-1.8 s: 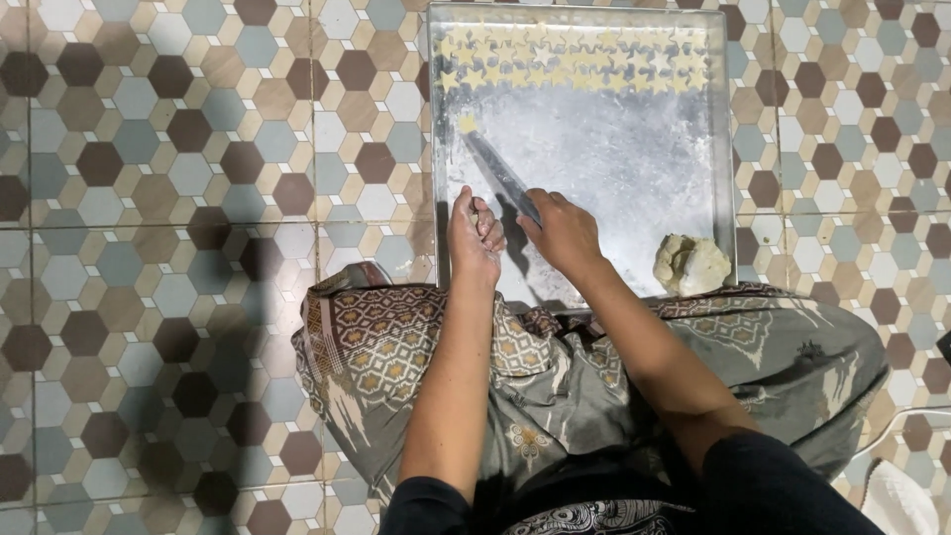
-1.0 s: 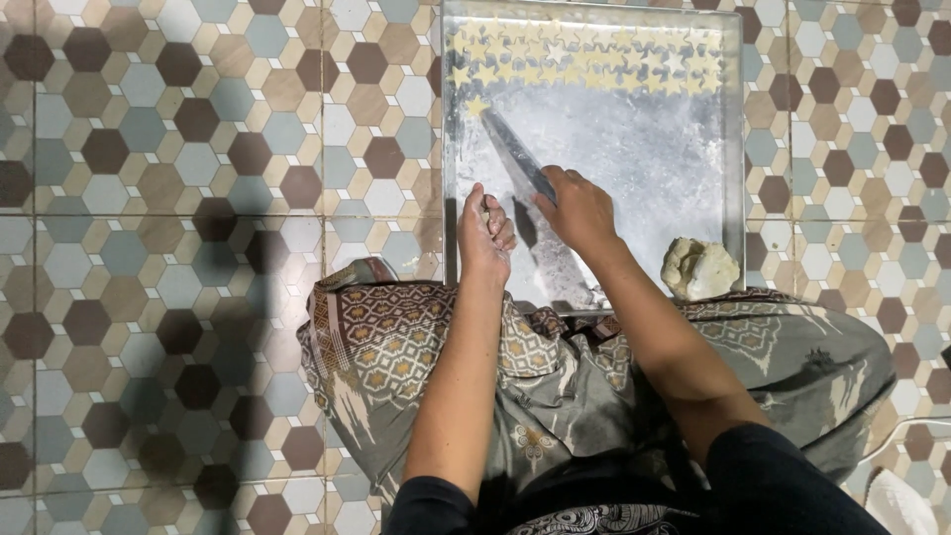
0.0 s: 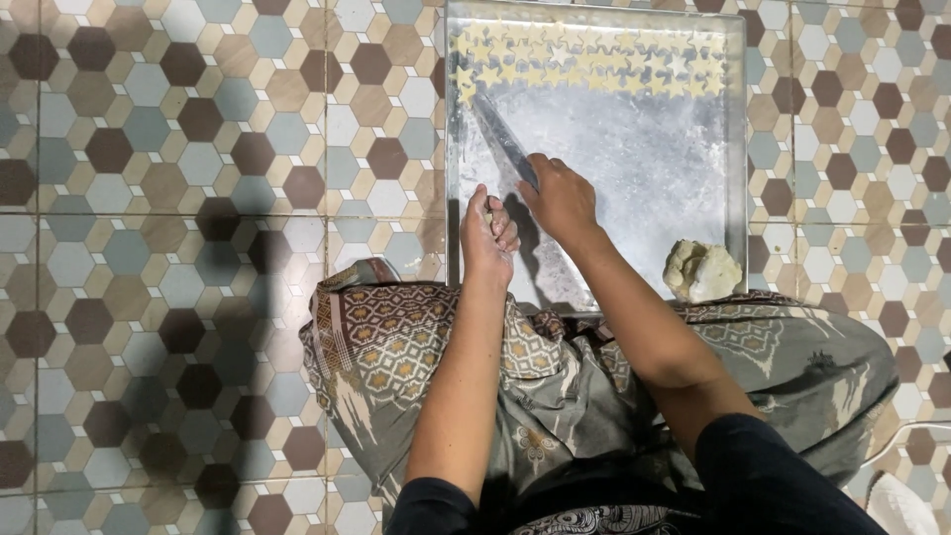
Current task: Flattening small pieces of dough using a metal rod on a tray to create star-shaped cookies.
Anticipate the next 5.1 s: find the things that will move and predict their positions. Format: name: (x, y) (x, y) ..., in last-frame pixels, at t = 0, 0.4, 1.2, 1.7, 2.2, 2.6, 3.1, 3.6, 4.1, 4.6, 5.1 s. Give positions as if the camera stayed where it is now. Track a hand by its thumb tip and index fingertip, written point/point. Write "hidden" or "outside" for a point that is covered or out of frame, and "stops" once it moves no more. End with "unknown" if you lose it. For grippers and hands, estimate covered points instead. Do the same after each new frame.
dark metal rod: (513, 150) (508, 164) (550, 168) (551, 247) (548, 242) (575, 252) stops
small piece of dough: (489, 218) (489, 218) (489, 217) (502, 237) (514, 254) hidden hidden hidden (646, 253) (628, 260) (613, 265)
left hand: (478, 186)/(493, 207) (477, 186)/(493, 207) (480, 184)/(492, 207) (497, 196)/(509, 196) (513, 229)/(520, 232) (575, 254)/(585, 264) (545, 236)/(581, 252) (555, 246)/(575, 267) (563, 240)/(583, 241) (556, 238)/(572, 239) (599, 240)/(605, 217)
right hand: (528, 184)/(534, 162) (524, 198)/(530, 176) (562, 213)/(572, 189) (575, 274)/(574, 249) (590, 257)/(590, 232) (599, 257)/(595, 254) (598, 257)/(588, 250) (589, 247)/(603, 279) (655, 220)/(646, 234) (673, 221)/(654, 263) (638, 237)/(613, 228)

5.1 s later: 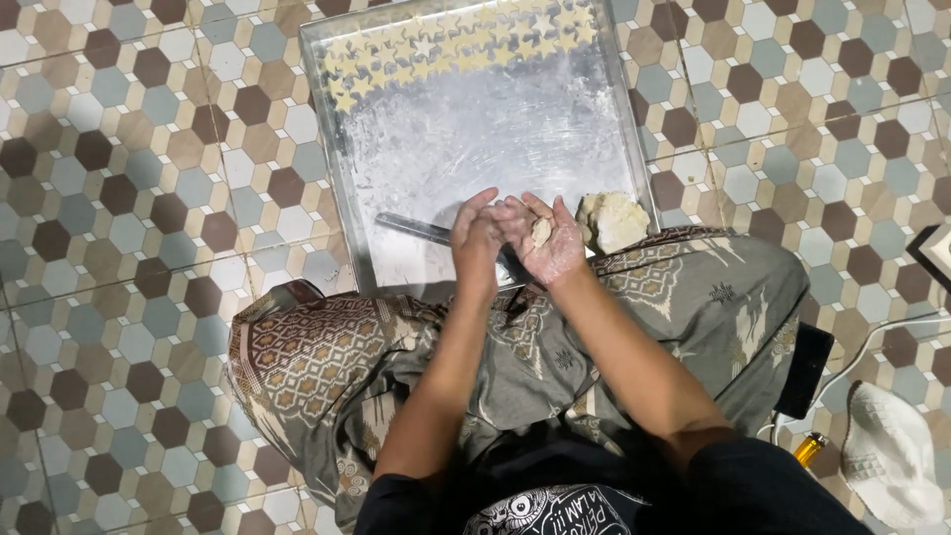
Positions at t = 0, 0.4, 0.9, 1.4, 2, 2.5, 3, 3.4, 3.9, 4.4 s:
small piece of dough: (541, 232) (553, 230) hidden hidden hidden (504, 232) (514, 233) hidden hidden hidden
left hand: (492, 213)/(496, 189) (544, 227)/(548, 195) (509, 214)/(516, 210) (495, 209)/(515, 212) (488, 193)/(498, 226) (481, 194)/(512, 206) (502, 199)/(514, 207) (502, 190)/(517, 205) (458, 179)/(471, 211) (446, 177)/(470, 191)
right hand: (559, 197)/(529, 196) (567, 192)/(557, 221) (551, 186)/(557, 233) (489, 219)/(502, 239) (548, 213)/(537, 204) (515, 239)/(513, 220) (511, 247)/(507, 225) (515, 236)/(506, 220) (532, 214)/(536, 195) (505, 257)/(504, 244)

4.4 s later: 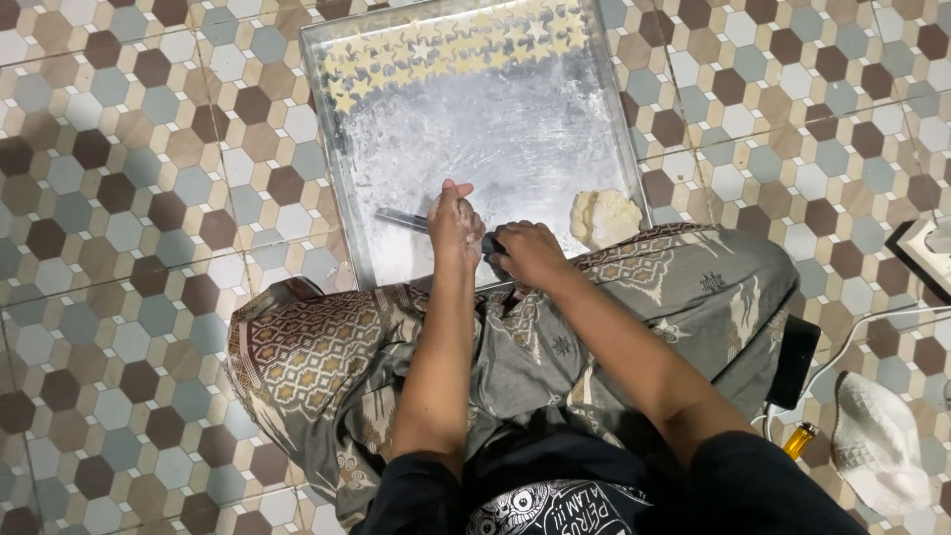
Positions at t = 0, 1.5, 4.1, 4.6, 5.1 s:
left hand: (442, 180)/(465, 193) (441, 193)/(454, 225) (451, 200)/(461, 224) (454, 190)/(465, 214) (461, 217)/(466, 202)
right hand: (500, 258)/(499, 246) (765, 379)/(782, 368) unknown

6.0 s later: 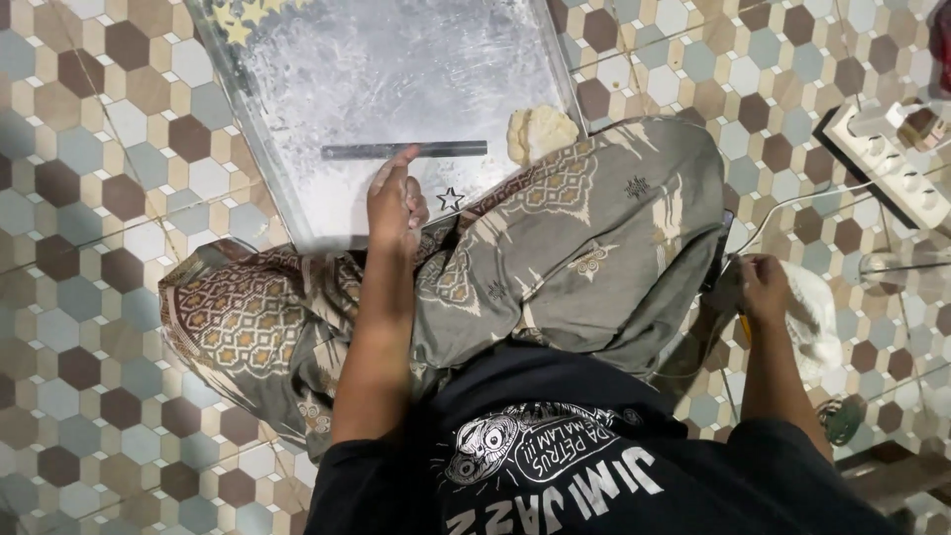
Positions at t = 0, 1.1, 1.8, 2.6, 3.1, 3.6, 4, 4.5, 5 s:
left hand: (399, 158)/(413, 147) (377, 165)/(396, 191) (388, 164)/(406, 188) (393, 165)/(409, 190) (394, 167)/(409, 191) (394, 166)/(409, 191) (395, 166)/(411, 192) (394, 166)/(409, 192) (400, 165)/(419, 160)
right hand: (743, 261)/(744, 260) (747, 255)/(746, 266) (723, 276)/(740, 268) (715, 279)/(739, 270) (719, 280)/(739, 270) (733, 274)/(741, 270) (741, 266)/(743, 271) (738, 264)/(741, 270) (768, 254)/(769, 264)

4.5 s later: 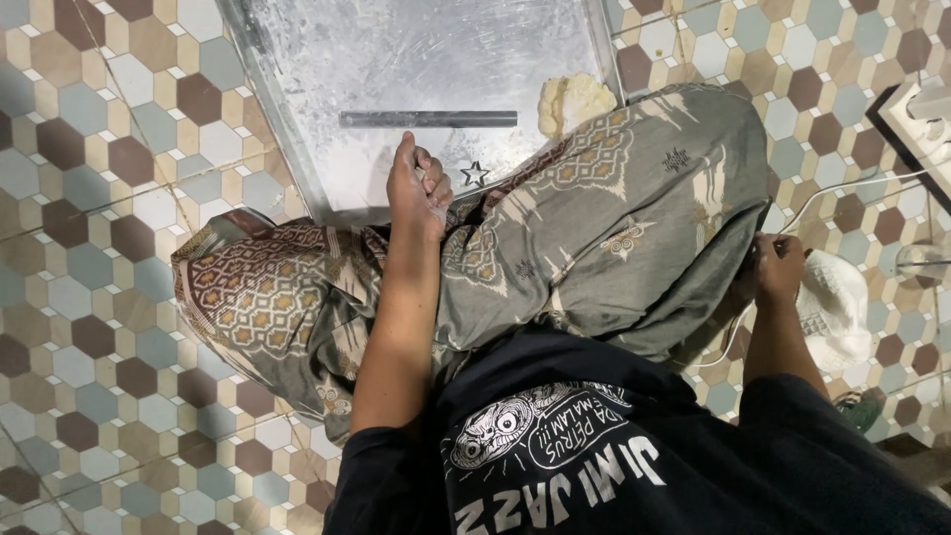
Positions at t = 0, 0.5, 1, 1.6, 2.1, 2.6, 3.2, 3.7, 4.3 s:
left hand: (401, 137)/(418, 165) (408, 136)/(428, 129) (405, 133)/(424, 123) (399, 119)/(423, 118) (382, 117)/(420, 116) (410, 85)/(433, 111) (358, 95)/(402, 101) (367, 105)/(409, 92) (402, 110)/(415, 85)
right hand: (763, 236)/(766, 241) (798, 227)/(798, 237) (483, 156)/(493, 136) (371, 135)/(411, 148) (380, 127)/(413, 154) (395, 107)/(404, 114) (395, 128)/(397, 119) (407, 123)/(397, 109) (406, 124)/(398, 101)

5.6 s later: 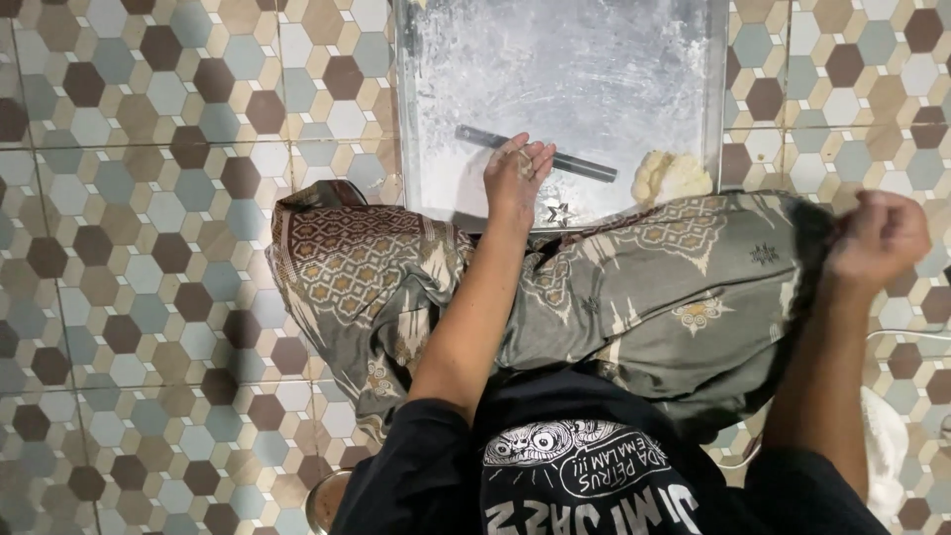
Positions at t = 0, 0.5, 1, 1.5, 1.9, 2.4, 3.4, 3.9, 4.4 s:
left hand: (517, 151)/(522, 137) (527, 161)/(532, 146) (528, 153)/(535, 151) (524, 155)/(534, 151) (521, 146)/(529, 163) (529, 152)/(537, 138) (538, 157)/(540, 136) (507, 132)/(516, 166) (523, 144)/(527, 138)
right hand: (877, 197)/(866, 196) (854, 345)/(833, 366) (826, 351)/(829, 359) (815, 371)/(820, 361) (827, 360)/(823, 360) (816, 355)/(810, 358) (799, 352)/(796, 366) stops

